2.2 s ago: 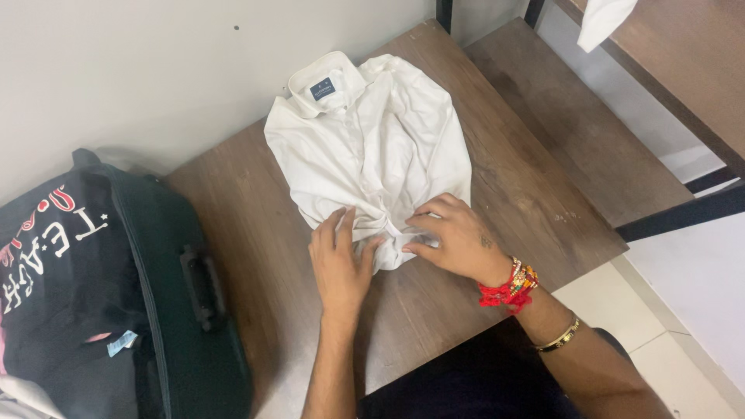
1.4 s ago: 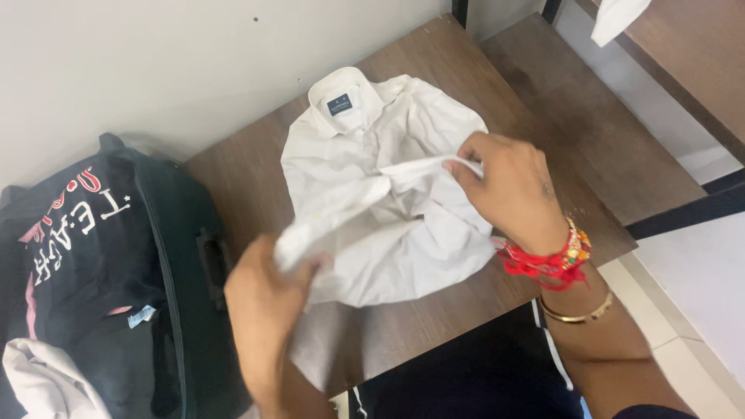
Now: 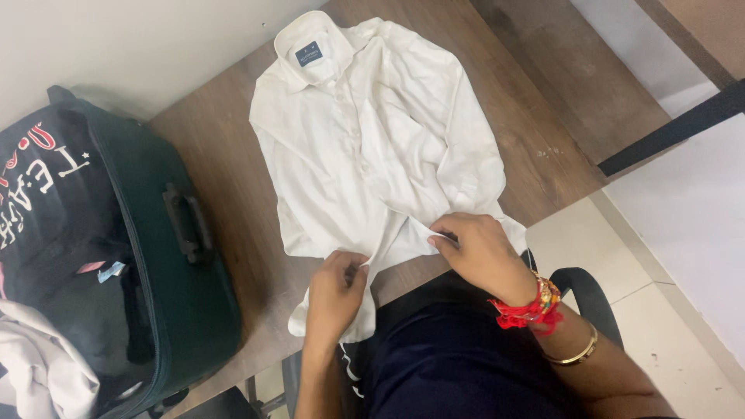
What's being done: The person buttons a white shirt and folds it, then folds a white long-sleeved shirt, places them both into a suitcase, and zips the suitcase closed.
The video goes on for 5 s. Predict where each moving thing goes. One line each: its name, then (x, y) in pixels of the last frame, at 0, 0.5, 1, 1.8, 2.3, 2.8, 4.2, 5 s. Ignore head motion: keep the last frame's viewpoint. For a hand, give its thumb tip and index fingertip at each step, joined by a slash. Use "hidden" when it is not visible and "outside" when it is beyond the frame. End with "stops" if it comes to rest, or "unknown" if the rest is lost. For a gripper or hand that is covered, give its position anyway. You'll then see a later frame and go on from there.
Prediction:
white collared button-up shirt: (375, 157) (373, 155) (375, 157) (364, 137) (367, 134) stops
left hand: (357, 268)/(360, 259) (361, 263)/(364, 238) (391, 253)/(386, 250) (369, 198)/(370, 196) (391, 207)/(390, 202) stops
right hand: (433, 239)/(436, 233) (419, 249)/(420, 248) (421, 245)/(422, 246) (391, 190)/(393, 196) (400, 211)/(403, 206) (402, 201)/(407, 197) (401, 207)/(400, 199) (403, 206)/(402, 203)

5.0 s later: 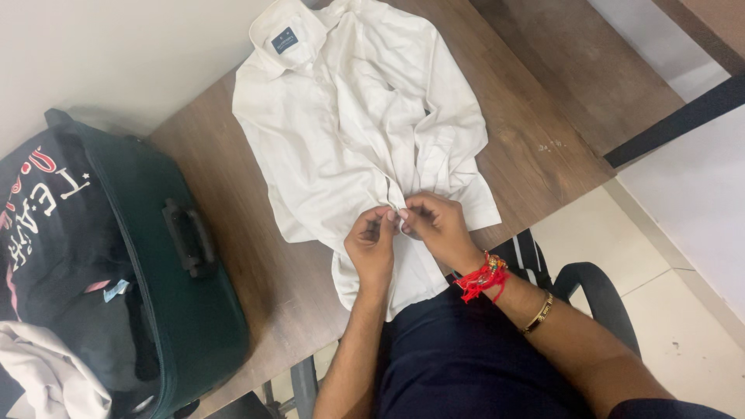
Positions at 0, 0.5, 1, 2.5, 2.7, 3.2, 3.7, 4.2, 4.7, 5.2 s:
left hand: (392, 214)/(390, 209) (393, 214)/(392, 210) (390, 212)/(391, 209) (384, 217)/(386, 223) (387, 217)/(389, 223) (387, 216)/(392, 220) (385, 217)/(388, 221) (393, 218)/(394, 222) (393, 240)/(390, 233) (415, 241)/(403, 224)
right hand: (402, 213)/(401, 210) (401, 212)/(400, 207) (403, 220)/(397, 209) (394, 224)/(394, 216) (397, 226)/(396, 216) (400, 223)/(411, 213) (402, 219)/(406, 211) (409, 214)/(407, 216) (413, 242)/(418, 221) (442, 229)/(433, 219)

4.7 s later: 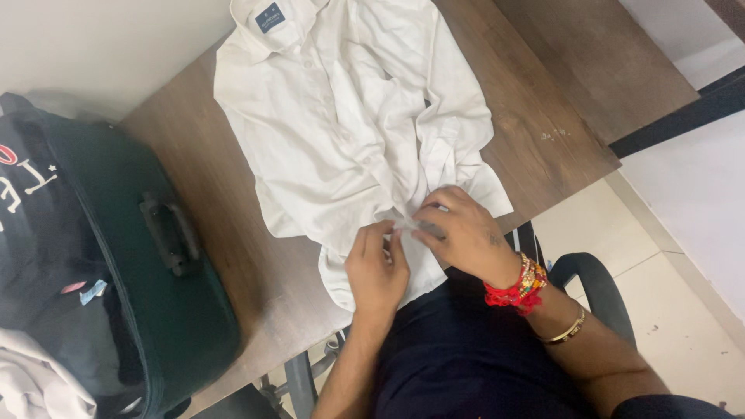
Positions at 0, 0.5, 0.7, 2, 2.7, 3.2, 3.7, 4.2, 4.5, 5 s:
left hand: (395, 232)/(392, 225) (416, 233)/(404, 215) (409, 228)/(404, 225) (419, 243)/(411, 235) (408, 237)/(404, 235) (413, 245)/(410, 245) (415, 242)/(411, 244) (414, 239)/(416, 235) (411, 236)/(419, 238) (438, 260)/(436, 255)
right hand: (416, 234)/(421, 213) (445, 221)/(436, 210) (445, 229)/(438, 214) (422, 243)/(423, 236) (437, 223)/(445, 216) (424, 246)/(430, 233) (427, 250)/(427, 224) (421, 242)/(429, 231) (421, 247)/(428, 233) (443, 237)/(444, 236)

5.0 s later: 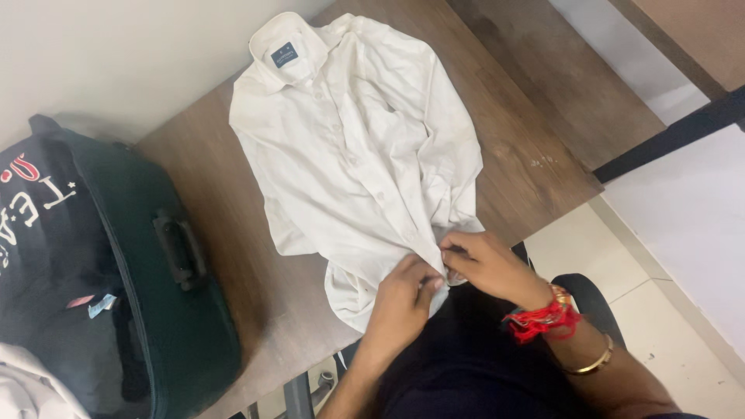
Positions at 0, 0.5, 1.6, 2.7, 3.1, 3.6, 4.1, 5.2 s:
white collared button-up shirt: (363, 163) (351, 167) outside outside (351, 67) (348, 115) (369, 136) (343, 144)
left hand: (436, 275)/(434, 269) (259, 158)/(260, 149) outside unknown
right hand: (440, 252)/(441, 252) (404, 222)/(399, 201) unknown

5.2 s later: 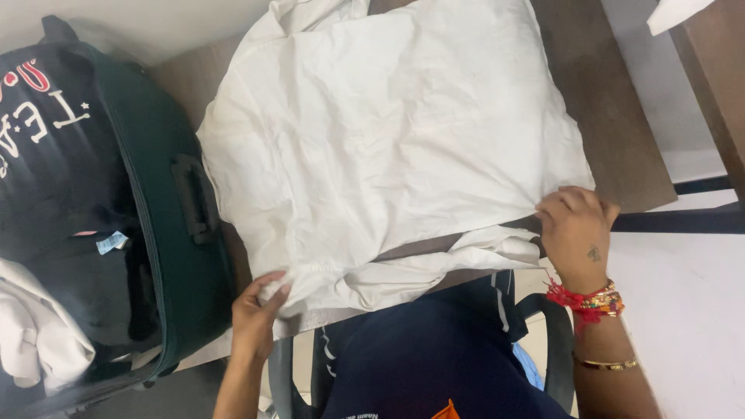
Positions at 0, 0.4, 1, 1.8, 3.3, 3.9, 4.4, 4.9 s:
white collared button-up shirt: (390, 145) (397, 144) (399, 127) (389, 127) (398, 130) (400, 128) (414, 130) (416, 134)
left hand: (284, 289)/(280, 272) (229, 265)/(234, 254) (261, 198)/(257, 174) (270, 202)/(257, 178) (277, 202)/(268, 177) (355, 140)/(373, 108) (392, 146)/(374, 140) (370, 163)/(359, 121)
right hand: (543, 211)/(543, 209) (578, 189)/(581, 192) (420, 285)/(430, 254) (484, 139)/(506, 121) (486, 170)/(509, 170) (503, 177)/(505, 175) (533, 149)/(535, 155) (490, 134)/(504, 95)

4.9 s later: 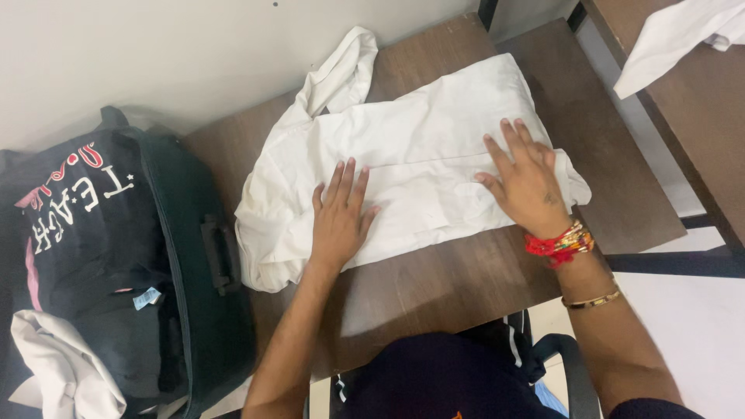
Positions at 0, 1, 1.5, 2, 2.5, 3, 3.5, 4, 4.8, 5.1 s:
white collared button-up shirt: (413, 180) (411, 207) (415, 195) (416, 218) (412, 229) (415, 217) (426, 221) (405, 232) (415, 228) (417, 229)
left hand: (373, 208)/(362, 172) (302, 157)/(278, 136) (288, 142)/(278, 146) (261, 248)/(253, 248) (314, 299)/(304, 262) (326, 297)/(321, 279) (318, 282)/(300, 263) (291, 270)/(294, 269) (298, 230)/(296, 226) (293, 205)/(289, 205)
right hand: (481, 177)/(491, 143) (483, 115)/(485, 94) (516, 103)/(519, 94) (581, 194)/(568, 186) (444, 214)/(437, 205) (331, 210)/(315, 205) (380, 180)/(339, 169) (496, 172)/(467, 153) (541, 193)/(582, 176) (542, 202)/(572, 184)

